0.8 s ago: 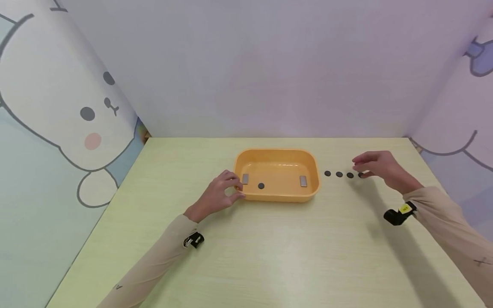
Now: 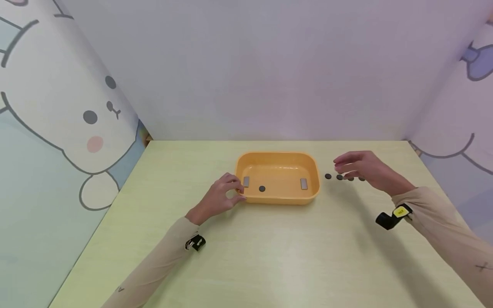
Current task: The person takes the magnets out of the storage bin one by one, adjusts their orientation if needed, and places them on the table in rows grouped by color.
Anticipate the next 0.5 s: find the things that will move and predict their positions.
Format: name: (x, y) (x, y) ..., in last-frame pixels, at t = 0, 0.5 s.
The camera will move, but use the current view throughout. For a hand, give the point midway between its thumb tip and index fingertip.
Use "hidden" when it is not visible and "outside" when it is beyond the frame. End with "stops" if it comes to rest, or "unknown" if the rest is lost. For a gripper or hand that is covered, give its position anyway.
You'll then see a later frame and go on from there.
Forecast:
right hand: (339, 165) (325, 167)

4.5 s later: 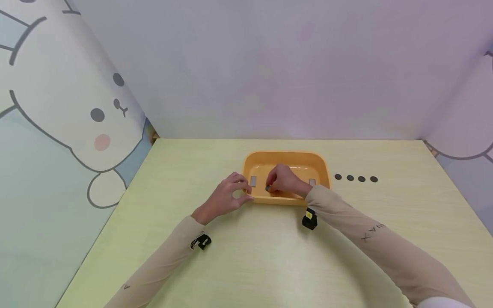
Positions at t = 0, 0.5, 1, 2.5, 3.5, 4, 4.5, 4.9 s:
black round magnet: (269, 188) (269, 189) (267, 190) (289, 180) (304, 179) (310, 178) (317, 176) (327, 175)
right hand: (267, 190) (266, 191) (266, 193) (291, 180) (306, 179) (312, 178) (320, 176) (329, 177)

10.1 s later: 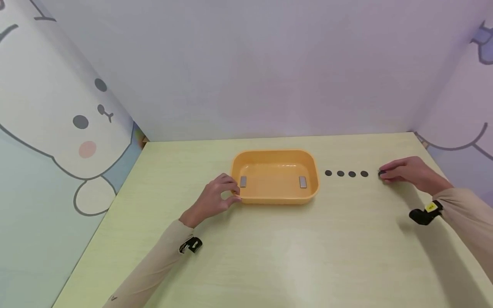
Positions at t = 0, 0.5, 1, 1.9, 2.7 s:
right hand: (384, 174) (382, 174) (382, 174) (368, 167) (345, 168)

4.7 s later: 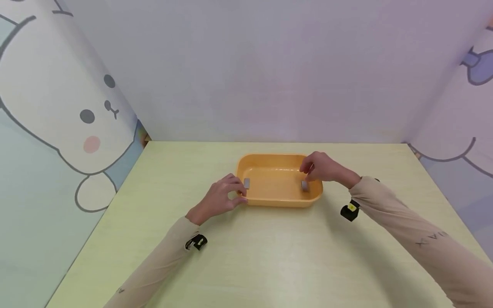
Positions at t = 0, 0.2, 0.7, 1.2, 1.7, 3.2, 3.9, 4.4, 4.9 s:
silver rectangular magnet: (305, 186) (305, 186) (305, 188) hidden hidden (305, 183) (315, 179) (323, 178) (326, 179)
right hand: (306, 177) (304, 179) (304, 186) (303, 188) (304, 189) (310, 181) (320, 178) (328, 177) (333, 179)

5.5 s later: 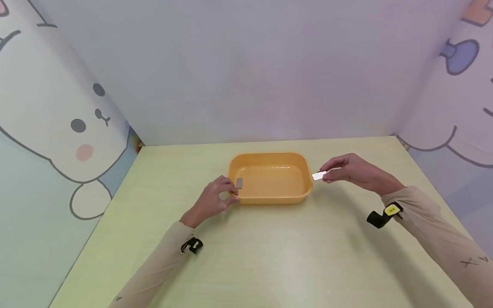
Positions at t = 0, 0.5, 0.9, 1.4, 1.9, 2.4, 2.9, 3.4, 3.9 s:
silver rectangular magnet: (319, 175) (322, 179) (322, 182) (322, 185) (321, 186) stops
right hand: (326, 176) (329, 179) (329, 183) (329, 184) (327, 186) stops

